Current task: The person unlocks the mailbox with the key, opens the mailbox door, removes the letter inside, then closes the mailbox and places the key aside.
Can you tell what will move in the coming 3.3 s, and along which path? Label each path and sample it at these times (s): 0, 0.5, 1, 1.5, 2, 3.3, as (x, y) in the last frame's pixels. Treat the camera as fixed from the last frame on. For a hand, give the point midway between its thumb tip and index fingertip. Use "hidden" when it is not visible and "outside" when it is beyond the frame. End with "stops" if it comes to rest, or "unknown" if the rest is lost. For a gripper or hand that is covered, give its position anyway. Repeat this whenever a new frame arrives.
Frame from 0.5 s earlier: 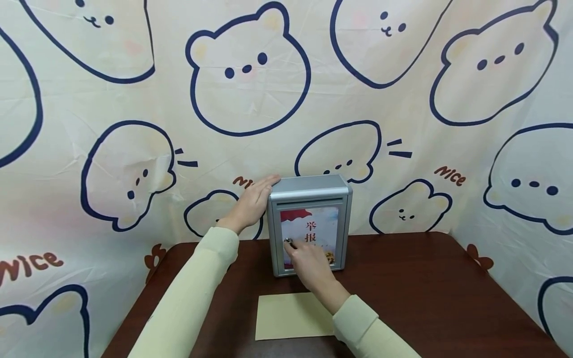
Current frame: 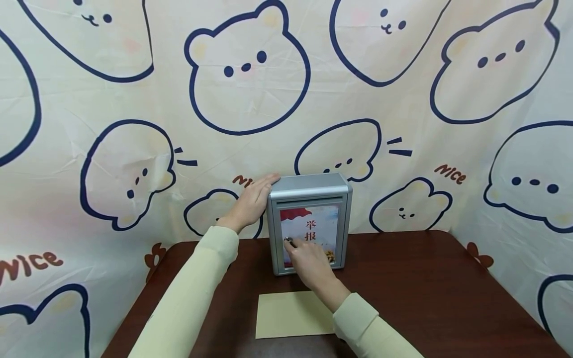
small key with a dark head: (292, 243) (292, 243) (293, 246) (298, 250) (310, 257) (350, 297)
right hand: (282, 247) (282, 247) (283, 248) (287, 252) (296, 260) (345, 298)

